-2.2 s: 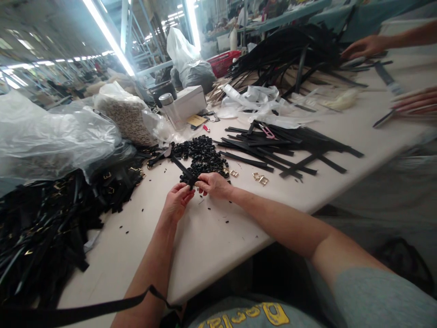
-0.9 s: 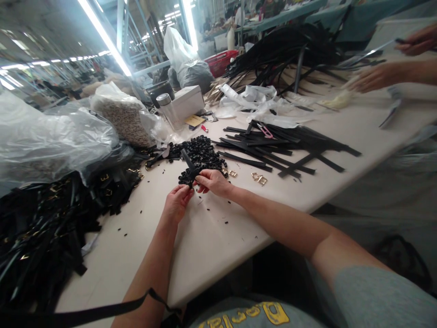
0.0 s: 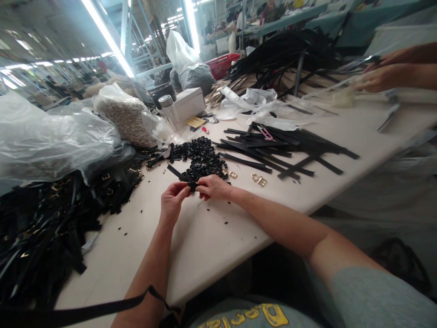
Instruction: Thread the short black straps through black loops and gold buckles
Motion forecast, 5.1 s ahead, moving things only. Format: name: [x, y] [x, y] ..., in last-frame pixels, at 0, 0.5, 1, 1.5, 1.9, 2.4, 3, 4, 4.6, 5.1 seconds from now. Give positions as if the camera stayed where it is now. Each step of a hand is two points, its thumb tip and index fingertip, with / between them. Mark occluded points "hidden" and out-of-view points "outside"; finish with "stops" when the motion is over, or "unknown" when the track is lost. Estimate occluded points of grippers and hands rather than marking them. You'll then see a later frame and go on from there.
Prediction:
short black strap with gold buckle: [181, 176] [185, 177] [188, 180] [187, 173] [184, 175] [190, 175] [184, 181] [183, 176] [182, 178] [177, 189]
left hand: [190, 188]/[186, 185] [190, 189]/[188, 185] [192, 191]/[191, 187] [191, 190]/[190, 187] [189, 189]/[188, 185] [192, 188]/[191, 184] [190, 190]/[186, 190] [191, 190]/[190, 187] [196, 190]/[193, 190] [197, 198]/[195, 187]

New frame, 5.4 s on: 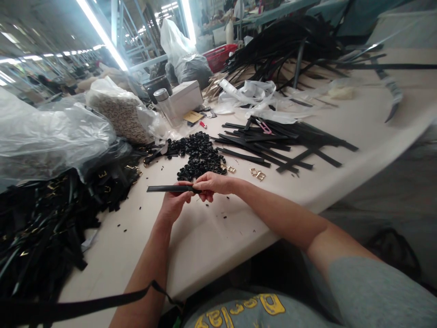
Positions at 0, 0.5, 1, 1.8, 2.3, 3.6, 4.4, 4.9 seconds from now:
short black strap with gold buckle: [173, 189] [173, 185] [176, 182] [175, 185] [177, 186] [172, 181] [167, 179] hidden
left hand: [193, 193]/[191, 185] [191, 188]/[190, 181] [184, 182]/[191, 181] [190, 182]/[195, 186] [190, 183]/[189, 186] [186, 180]/[189, 183] [174, 180]/[172, 183] [58, 223]/[52, 228]
right hand: [191, 188]/[194, 195] [194, 187]/[196, 191] [192, 186]/[195, 192] [196, 191]/[201, 194] [200, 190]/[203, 193] [194, 183]/[201, 189] [194, 175]/[196, 180] [200, 172]/[201, 172]

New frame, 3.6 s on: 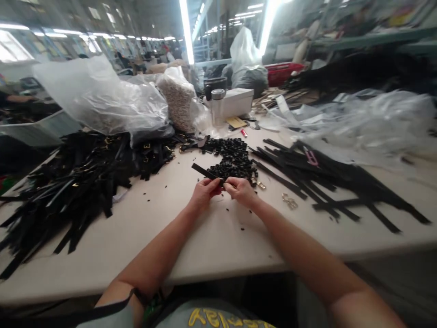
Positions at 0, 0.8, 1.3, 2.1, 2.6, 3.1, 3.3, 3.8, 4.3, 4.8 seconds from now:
short black strap: hidden hidden hidden hidden hidden [252, 172] [230, 181] [227, 178] [247, 171] [234, 182]
left hand: [221, 179]/[220, 182] [207, 174]/[204, 175] [109, 171]/[105, 173] [216, 178]/[216, 176] [230, 185]/[229, 184] [225, 179]/[225, 176] [222, 177]/[221, 174] [215, 174]/[215, 173] [234, 188]/[232, 186] [226, 183]/[225, 184]
right hand: [225, 184]/[230, 192] [229, 177]/[227, 181] [233, 176]/[232, 176] [233, 175]/[232, 176] [263, 171]/[266, 168] [249, 168]/[246, 170] [236, 177]/[232, 180] [232, 181]/[233, 181] [251, 161]/[254, 159] [228, 187]/[227, 179]

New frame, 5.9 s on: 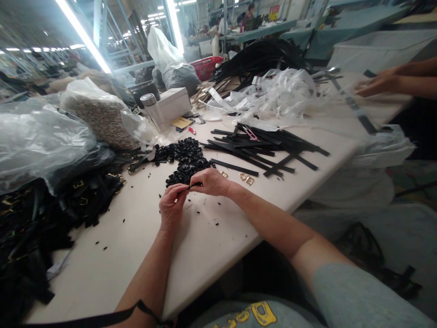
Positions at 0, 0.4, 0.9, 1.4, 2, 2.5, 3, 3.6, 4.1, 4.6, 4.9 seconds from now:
short black strap: [196, 184] [197, 180] [189, 185] [209, 165] [225, 171] [199, 184] [214, 198] [235, 200] [210, 173] [218, 172] [219, 171]
gold buckle: [224, 175] [224, 175] [224, 175] [223, 175] [221, 174] [178, 200] stops
gold buckle: [244, 177] [244, 177] [244, 177] [244, 177] [244, 177] [244, 177] [244, 177] [218, 171] [197, 199] stops
left hand: [187, 192]/[188, 188] [160, 186]/[157, 183] [179, 187]/[173, 187] [168, 187]/[168, 184] [160, 186]/[164, 185] [160, 185]/[164, 184] [159, 185]/[164, 184] [161, 184]/[166, 184] [162, 184]/[166, 184] [168, 184]/[169, 184] [170, 185]/[168, 184]
right hand: [190, 189]/[193, 189] [189, 184]/[192, 185] [184, 188]/[183, 183] [208, 168]/[211, 169] [224, 176]/[227, 179] [193, 184]/[195, 186] [196, 182]/[198, 185] [220, 174]/[221, 177] [194, 173]/[198, 173] [204, 172]/[204, 173] [205, 169]/[205, 170]

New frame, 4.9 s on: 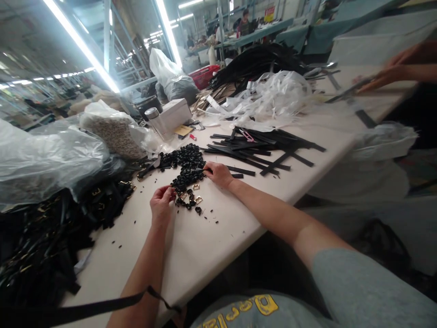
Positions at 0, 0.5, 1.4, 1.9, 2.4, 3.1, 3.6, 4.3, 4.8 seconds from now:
short black strap: [217, 173] [214, 175] [206, 183] [204, 183] [205, 184] [204, 185] [205, 187] [211, 179] [211, 179]
small black loop: hidden [182, 185] [189, 188] [186, 187] [188, 187] [189, 186] [191, 186] hidden hidden
left hand: [173, 188]/[171, 188] [184, 185]/[180, 186] [187, 188]/[182, 189] [183, 185]/[181, 189] [184, 186]/[181, 189] [189, 188]/[185, 188] [192, 188]/[190, 188] [174, 192]/[171, 193] [178, 200]/[177, 198]
right hand: [204, 172]/[204, 173] [199, 178]/[197, 175] [193, 187]/[192, 187] [192, 185]/[191, 184] [193, 185]/[191, 184] [192, 187]/[189, 183] [191, 188]/[191, 187] [196, 180]/[198, 181] [196, 182]/[198, 181]

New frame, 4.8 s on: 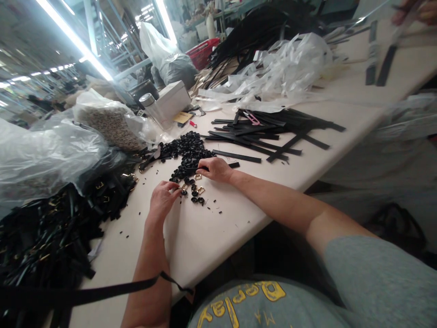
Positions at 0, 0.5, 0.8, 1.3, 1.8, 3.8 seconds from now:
short black strap: [214, 168] [213, 169] [213, 169] [213, 169] [208, 173] [204, 181]
gold buckle: [184, 192] [187, 188] [188, 188] [187, 187] [184, 179] [192, 178]
left hand: [180, 190]/[180, 188] [188, 188]/[186, 187] [189, 189]/[189, 189] [189, 186]/[187, 186] [186, 179]/[182, 180] unknown
right hand: [197, 172]/[200, 171] [197, 173]/[200, 172] [197, 173]/[200, 172] [197, 172]/[199, 172] [195, 177]/[194, 177] [194, 184]/[199, 185]

